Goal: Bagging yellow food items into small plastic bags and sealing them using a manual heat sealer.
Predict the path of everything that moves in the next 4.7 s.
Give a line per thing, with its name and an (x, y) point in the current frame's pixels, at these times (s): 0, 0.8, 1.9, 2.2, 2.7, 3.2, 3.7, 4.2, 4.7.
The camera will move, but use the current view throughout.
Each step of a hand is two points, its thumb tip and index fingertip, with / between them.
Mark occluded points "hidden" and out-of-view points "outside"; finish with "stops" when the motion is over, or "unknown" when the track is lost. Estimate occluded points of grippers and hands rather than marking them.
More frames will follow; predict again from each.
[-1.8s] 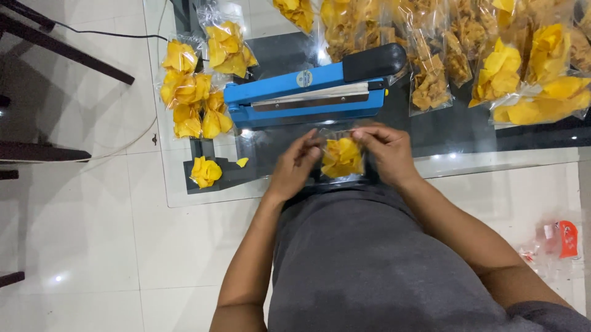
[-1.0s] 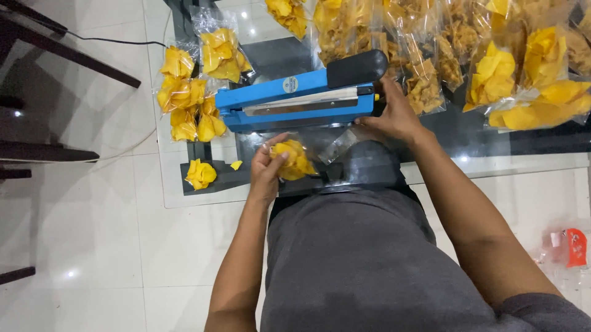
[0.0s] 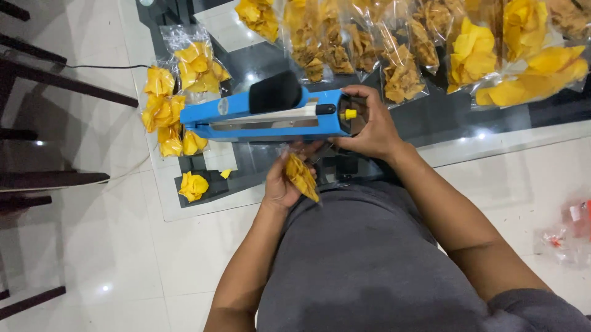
blue heat sealer: (263, 115) (259, 114) (257, 115) (257, 114) (258, 114) (271, 97) (266, 99) (273, 102) (267, 102)
small bag of yellow chips: (300, 176) (293, 178) (293, 178) (293, 178) (294, 177) (302, 161) (307, 156) stops
left hand: (284, 149)/(301, 141) (274, 152)/(296, 140) (273, 151)/(298, 137) (273, 151)/(297, 138) (274, 149)/(297, 137) (285, 137)/(307, 129) (292, 132)/(307, 128) (305, 131)/(313, 129) (310, 153)/(306, 135)
right hand: (331, 138)/(349, 90) (327, 141)/(347, 103) (343, 116)/(349, 111) (343, 116)/(348, 109) (344, 116)/(349, 108) (341, 131)/(357, 82) (343, 123)/(360, 58) (345, 120)/(354, 60) (329, 146)/(333, 120)

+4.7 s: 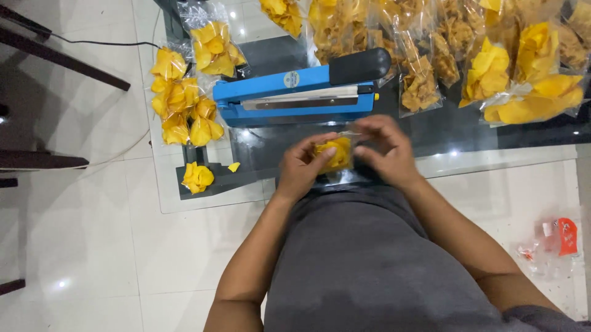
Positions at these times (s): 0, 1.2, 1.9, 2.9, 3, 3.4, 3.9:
small bag of yellow chips: (333, 154) (317, 128) (314, 122) stops
left hand: (337, 152)/(334, 133) (312, 128)/(304, 120) (309, 127)/(303, 119) (306, 126)/(301, 119) (298, 124)/(297, 121) (255, 135)/(284, 147) (306, 120)/(312, 119)
right hand: (353, 146)/(360, 121) (328, 114)/(330, 119) (360, 31)/(365, 25) (349, 60)/(342, 46) (350, 60)/(341, 46) (349, 60)/(338, 52) (348, 52)/(346, 40)

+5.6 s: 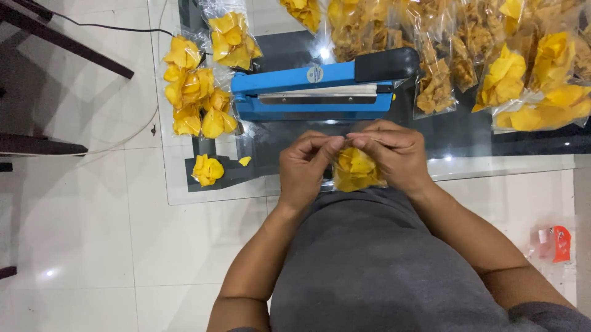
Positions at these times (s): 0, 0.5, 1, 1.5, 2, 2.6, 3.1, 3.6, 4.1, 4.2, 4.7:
small bag of yellow chips: (356, 168) (356, 167) (345, 158) (341, 132) (337, 124) (337, 124) (337, 126) (337, 125) (336, 126) (336, 129) (348, 159)
left hand: (341, 140)/(341, 137) (339, 137)/(344, 139) (335, 130)/(336, 131) (336, 126)/(331, 124) (332, 120)/(326, 118) (333, 119)/(326, 117) (332, 119)/(329, 120) (336, 118)/(334, 117) (335, 120)/(333, 118) (337, 121)/(333, 123) (348, 155)/(335, 130)
right hand: (353, 140)/(350, 136) (358, 136)/(360, 133) (370, 121)/(357, 118) (360, 106)/(358, 107) (400, 27)/(398, 16) (361, 62)/(361, 42) (360, 64)/(357, 44) (365, 46)/(367, 37) (417, 43)/(420, 27) (432, 67)/(431, 60) (346, 146)/(344, 140)

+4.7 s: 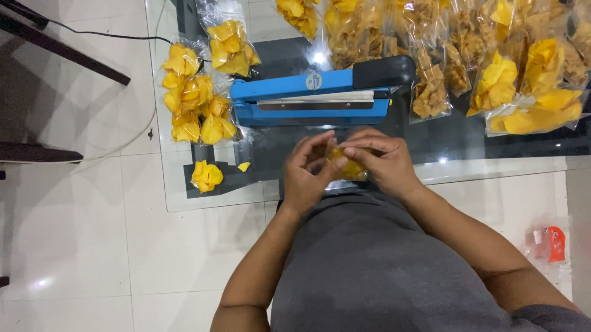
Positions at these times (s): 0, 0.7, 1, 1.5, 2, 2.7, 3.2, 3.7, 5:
small bag of yellow chips: (346, 164) (349, 181) (343, 181) (343, 175) (342, 170) (336, 164) (231, 133) (166, 38) (203, 51)
clear plastic strip: (358, 143) (358, 143) (358, 143) (358, 143) (358, 143) (358, 143) (358, 143) (336, 151) (350, 149)
left hand: (347, 160)/(334, 136) (342, 152)/(339, 148) (306, 137)/(328, 152) (310, 137)/(332, 137) (316, 140)/(319, 124) (343, 164)/(334, 142) (214, 131)/(209, 118) (159, 37)/(117, 29) (343, 150)/(340, 148)
right hand: (344, 151)/(343, 145) (342, 152)/(345, 147) (344, 146)/(345, 148) (349, 139)/(346, 140) (356, 139)/(351, 137) (352, 139)/(349, 129) (371, 131)/(364, 134) (337, 162)/(332, 154) (365, 142)/(366, 139)

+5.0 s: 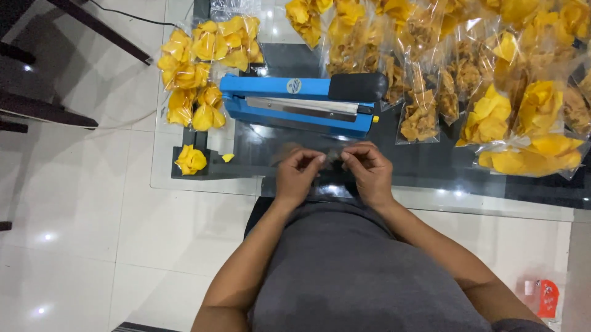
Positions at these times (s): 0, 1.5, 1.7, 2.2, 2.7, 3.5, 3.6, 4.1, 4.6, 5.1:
long bag of yellow chips: (540, 107) (560, 106) (586, 109) (481, 113) (438, 119) (356, 159) (349, 161) (323, 168) (326, 162) (307, 147)
clear plastic strip: (333, 159) (245, 139) stops
left hand: (322, 158)/(320, 156) (247, 157)/(233, 145) (247, 156)/(234, 144) (247, 156)/(232, 144) (248, 154)/(231, 143) (253, 155)/(235, 144) (252, 155)/(235, 144) (251, 155)/(237, 142) (268, 158)/(259, 146) (301, 149)/(296, 138)
right hand: (344, 153)/(346, 150) (542, 111)/(571, 99) (582, 118)/outside (540, 117)/(491, 77) (488, 122)/(438, 85) (374, 138)/(345, 124) (366, 141)/(337, 131) (315, 185)/(318, 136) (315, 169)/(324, 135) (307, 156)/(307, 129)

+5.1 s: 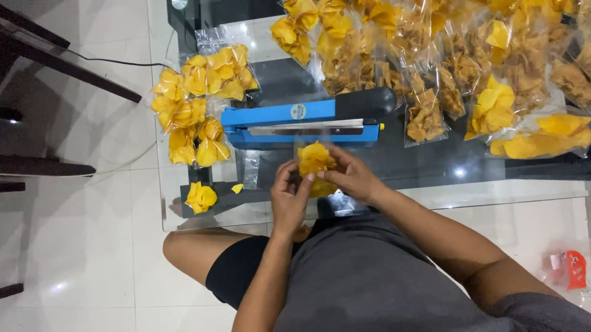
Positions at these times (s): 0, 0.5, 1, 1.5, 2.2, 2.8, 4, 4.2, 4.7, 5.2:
long bag of yellow chips: (317, 168) (309, 174) (295, 178) (277, 190) (265, 194) (270, 192) (264, 192) (264, 194) (253, 183) (250, 183)
pile of loose yellow chips: (200, 197) (200, 197) (203, 193) (221, 190) stops
left hand: (312, 172)/(304, 161) (294, 172)/(284, 163) (220, 187)/(180, 193) (229, 192)/(205, 189) (248, 193)/(245, 189) (248, 192)/(251, 191) (248, 191)/(244, 186) (251, 190)/(245, 185) (226, 193)/(246, 184) (225, 197)/(248, 188)
right hand: (317, 177)/(313, 148) (315, 172)/(309, 153) (297, 181)/(292, 164) (274, 188)/(274, 179) (261, 195)/(262, 187) (264, 179)/(266, 184) (257, 177)/(258, 174) (255, 188)/(254, 179) (256, 196)/(253, 173) (258, 192)/(252, 173)

